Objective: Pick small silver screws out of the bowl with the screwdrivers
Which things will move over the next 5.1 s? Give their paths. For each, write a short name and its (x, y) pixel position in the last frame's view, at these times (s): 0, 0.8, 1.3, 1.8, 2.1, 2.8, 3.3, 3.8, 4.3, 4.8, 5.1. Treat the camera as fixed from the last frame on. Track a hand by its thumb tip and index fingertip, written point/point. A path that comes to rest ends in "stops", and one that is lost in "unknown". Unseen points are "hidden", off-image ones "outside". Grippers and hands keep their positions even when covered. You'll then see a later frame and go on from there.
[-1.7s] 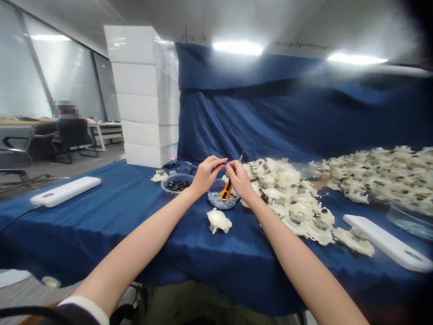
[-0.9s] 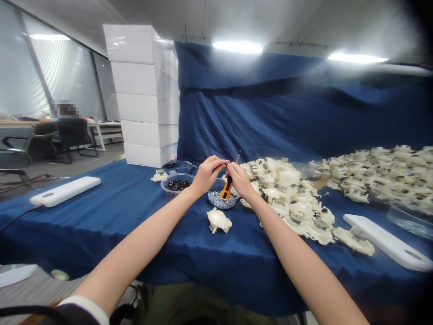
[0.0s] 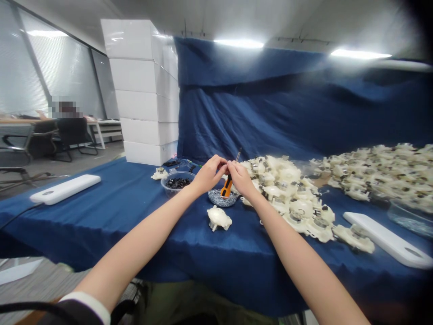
orange and black screwdriver: (229, 179) (236, 173) (232, 178) (230, 180) (234, 179) (231, 181) (226, 180) (225, 180) (230, 176) (226, 176) (219, 164)
left hand: (227, 166)/(228, 166) (220, 162)/(218, 170) (222, 164)/(220, 172) (223, 166)/(220, 173) (224, 166)/(220, 173) (224, 167)/(220, 174) (225, 168)/(222, 171) (226, 170)/(226, 169) (224, 168)/(226, 173) (236, 173)/(230, 181) (220, 151)/(226, 168)
right hand: (228, 161)/(226, 174) (239, 161)/(235, 153) (235, 158)/(235, 154) (231, 158)/(229, 167) (242, 156)/(236, 163) (240, 154)/(234, 163) (238, 155)/(233, 163) (228, 160)/(228, 167) (236, 155)/(233, 162) (235, 156)/(230, 160) (232, 157)/(231, 158)

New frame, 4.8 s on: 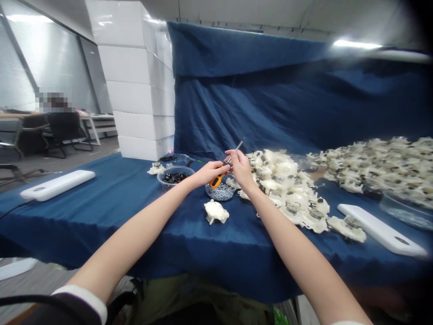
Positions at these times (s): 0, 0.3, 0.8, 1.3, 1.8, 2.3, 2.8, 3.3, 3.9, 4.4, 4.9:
orange and black screwdriver: (223, 171) (215, 159) (212, 153) (211, 149) (212, 154) (213, 158) (212, 159) (211, 159) (212, 159) (212, 159) (215, 161)
left hand: (233, 167)/(226, 175) (216, 145)/(222, 162) (208, 143)/(221, 155) (212, 143)/(221, 152) (221, 151)/(221, 154) (224, 157)/(222, 158) (223, 157)/(220, 154) (222, 157)/(219, 153) (222, 158)/(218, 151) (222, 158)/(218, 152) (224, 161)/(219, 154)
right hand: (232, 149)/(227, 154) (229, 150)/(228, 152) (213, 172)/(222, 159) (223, 159)/(230, 152) (233, 153)/(234, 149) (233, 152)/(233, 147) (231, 155)/(229, 151) (231, 156)/(226, 149) (230, 157)/(224, 150) (229, 156)/(225, 150) (228, 153)/(228, 153)

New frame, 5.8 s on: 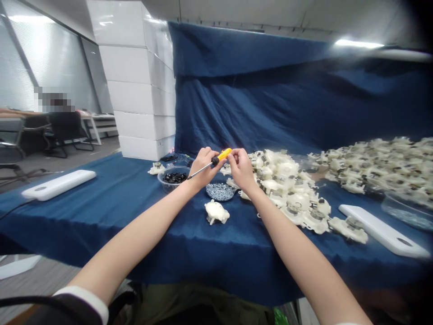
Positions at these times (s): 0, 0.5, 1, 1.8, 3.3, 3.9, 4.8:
orange and black screwdriver: (215, 161) (207, 153) (210, 156) (210, 157) (217, 177) (220, 181) (220, 181)
left hand: (226, 161)/(220, 158) (217, 151)/(212, 150) (220, 154)/(215, 153) (220, 154)/(215, 156) (224, 160)/(212, 176) (226, 158)/(226, 154) (225, 158)/(225, 161)
right hand: (230, 154)/(230, 156) (220, 163)/(219, 165) (224, 160)/(223, 163) (225, 157)/(225, 163) (233, 150)/(236, 160) (231, 152)/(226, 160) (224, 156)/(224, 156)

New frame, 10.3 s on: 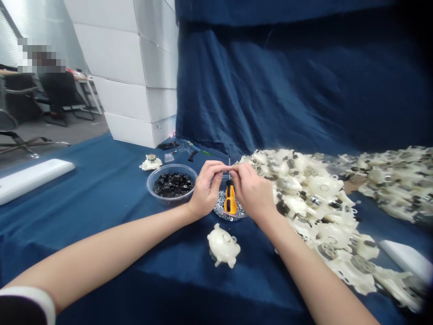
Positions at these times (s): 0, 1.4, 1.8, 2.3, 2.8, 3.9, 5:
left hand: (222, 175)/(230, 170) (224, 173)/(225, 168) stops

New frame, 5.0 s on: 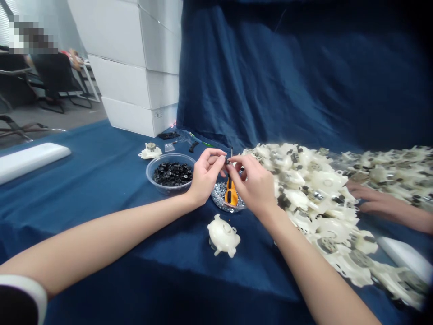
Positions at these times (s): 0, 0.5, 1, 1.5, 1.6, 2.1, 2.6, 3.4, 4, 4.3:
right hand: (231, 166)/(229, 162) (234, 167)/(232, 163) (232, 167)/(232, 162) (231, 167)/(232, 162) (231, 167)/(232, 162) (230, 169)/(231, 162) (222, 176)/(224, 184) (218, 182)/(218, 195) (218, 187)/(226, 202) (218, 188)/(229, 204)

